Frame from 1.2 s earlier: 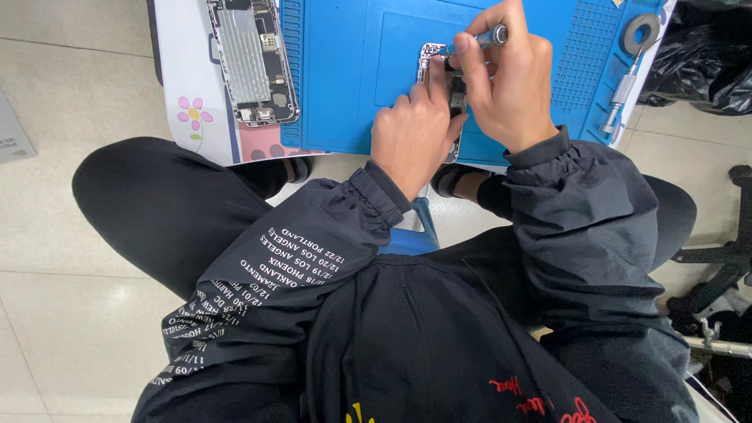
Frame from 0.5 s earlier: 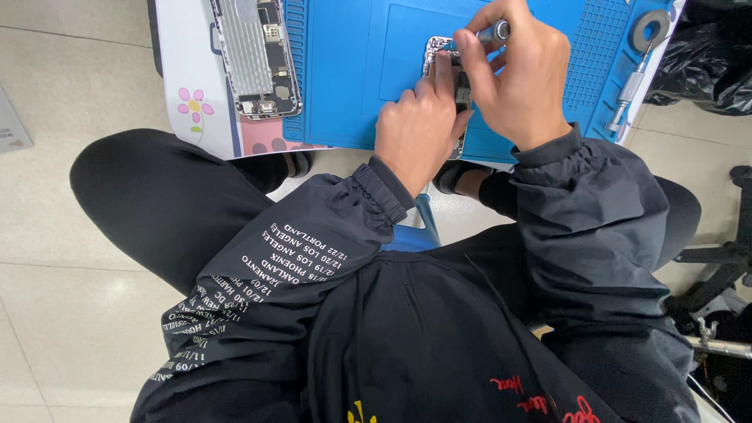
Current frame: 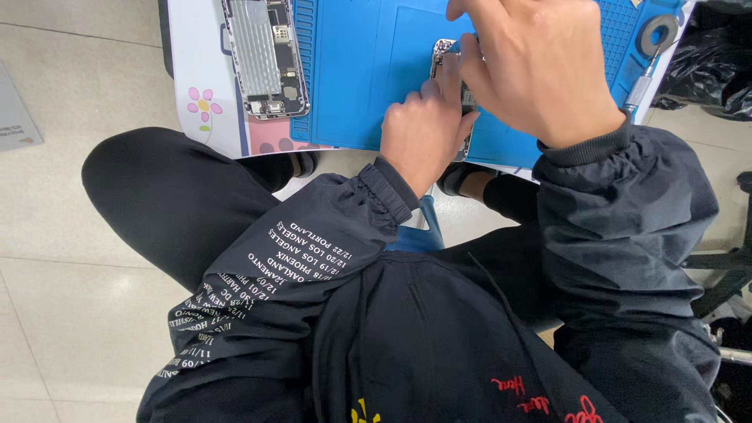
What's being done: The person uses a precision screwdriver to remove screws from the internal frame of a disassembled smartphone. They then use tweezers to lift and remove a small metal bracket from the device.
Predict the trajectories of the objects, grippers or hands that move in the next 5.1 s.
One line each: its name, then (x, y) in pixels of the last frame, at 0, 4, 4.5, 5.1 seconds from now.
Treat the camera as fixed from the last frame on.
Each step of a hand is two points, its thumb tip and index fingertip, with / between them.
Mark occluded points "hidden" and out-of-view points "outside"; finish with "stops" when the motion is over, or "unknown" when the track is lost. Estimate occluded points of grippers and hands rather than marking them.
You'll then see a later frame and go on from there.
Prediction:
blue precision screwdriver: (459, 46) hidden hidden (517, 34)
left hand: (477, 115)/(447, 54) (451, 58)/(451, 47) (442, 64)/(453, 56) (450, 63)/(452, 43)

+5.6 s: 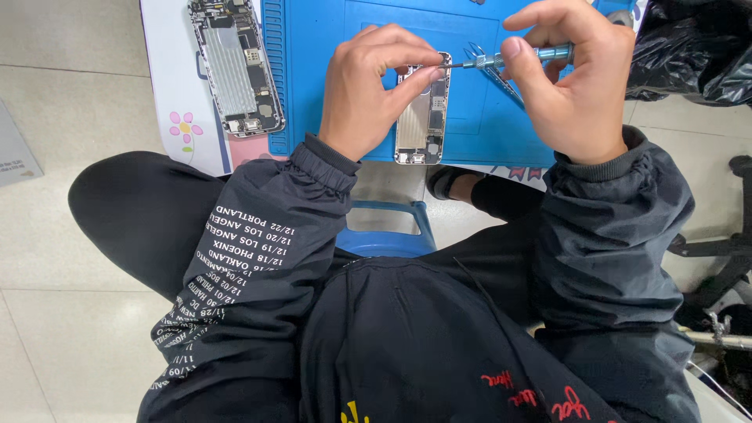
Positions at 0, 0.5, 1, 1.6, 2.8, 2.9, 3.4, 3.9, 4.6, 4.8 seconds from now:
blue precision screwdriver: (515, 58) (513, 56) (518, 61) (513, 32) (467, 34) (463, 37) (451, 41) (447, 45) stops
left hand: (441, 68)/(441, 64) (441, 69)/(441, 65) (443, 69)/(444, 69) (441, 61)/(440, 61) (410, 67)/(407, 49) stops
right hand: (509, 36)/(514, 22) (504, 35)/(509, 24) (490, 50)/(516, 20) (486, 41)/(484, 32) (442, 43)/(442, 33) (439, 43)/(434, 51) (426, 46)/(429, 42) stops

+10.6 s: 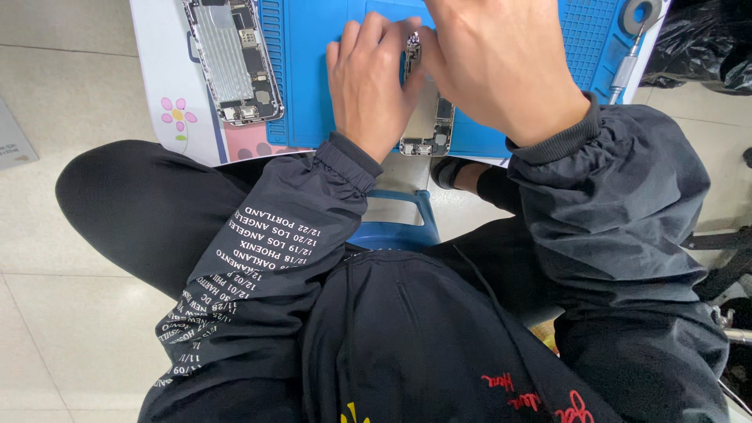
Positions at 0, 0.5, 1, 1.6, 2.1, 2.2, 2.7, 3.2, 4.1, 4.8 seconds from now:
blue precision screwdriver: hidden hidden (480, 15) (538, 10) (515, 6) (512, 7) (504, 11) outside (489, 29) (481, 32)
left hand: (421, 51)/(414, 25) (418, 56)/(407, 45) (419, 62)/(411, 29) (423, 56)/(421, 31) (426, 52)/(420, 48) (428, 45)/(423, 30) (440, 39)/(434, 11) (431, 55)/(424, 29) (419, 85)/(422, 48) (419, 73)/(422, 40)

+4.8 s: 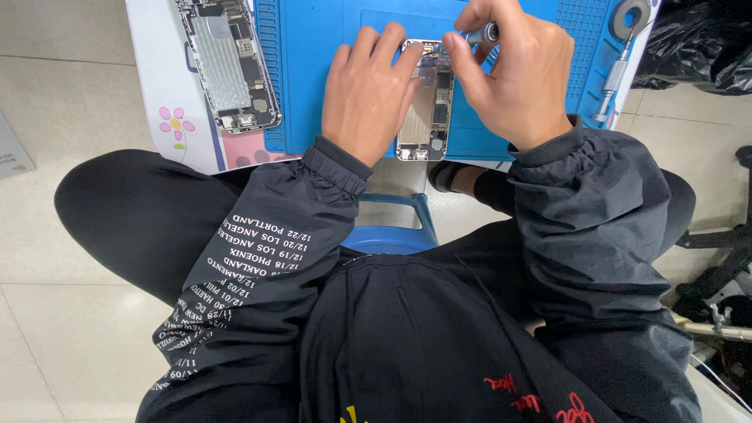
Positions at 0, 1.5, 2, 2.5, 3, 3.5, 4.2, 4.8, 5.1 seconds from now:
blue precision screwdriver: (472, 39) (506, 20) (491, 30) (480, 35) (476, 37) (490, 27) (492, 22) outside (607, 6)
left hand: (413, 79)/(415, 47) (403, 41)/(406, 55) (405, 43)/(408, 57) (406, 48)/(408, 56) (409, 48)/(408, 55) (409, 48)/(407, 58) (437, 42)/(432, 38) (402, 19)/(408, 2) (389, 20)/outside
right hand: (448, 33)/(462, 30) (491, 11)/outside (476, 22)/(488, 16) (461, 26)/(475, 24) (458, 27)/(473, 27) (477, 18)/(486, 12) (489, 7)/(499, 6) outside outside

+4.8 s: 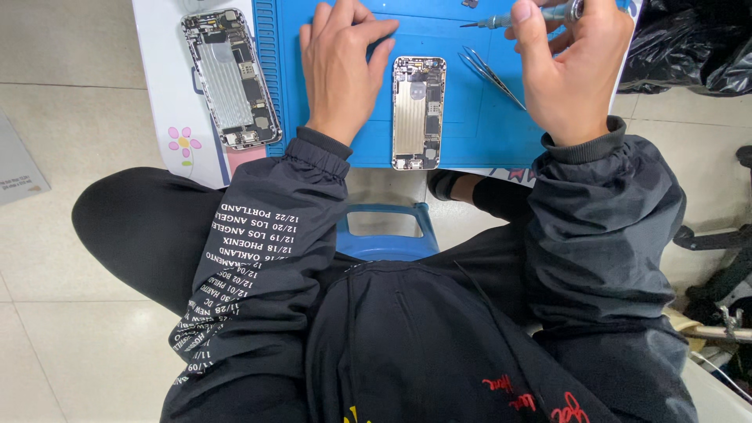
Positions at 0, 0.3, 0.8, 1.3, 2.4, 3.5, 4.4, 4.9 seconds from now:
blue precision screwdriver: (526, 18) (575, 23) (608, 79) hidden (578, 84) stops
silver precision screwdriver: hidden hidden hidden hidden (667, 58) (463, 38) (477, 34) (479, 38)
left hand: (392, 40)/(396, 24) (379, 41)/(387, 17) (426, 62)/(420, 44) (425, 59)/(416, 51) (390, 47)/(402, 31) (370, 61)/(366, 41) (398, 56)/(393, 34) (427, 62)/(427, 46)
right hand: outside (577, 6)/(586, 9) (620, 54)/(633, 56) (584, 84)/(592, 78) (652, 53)/(664, 51) (449, 48)/(453, 29) (473, 39)/(472, 20) (492, 37)/(476, 30)

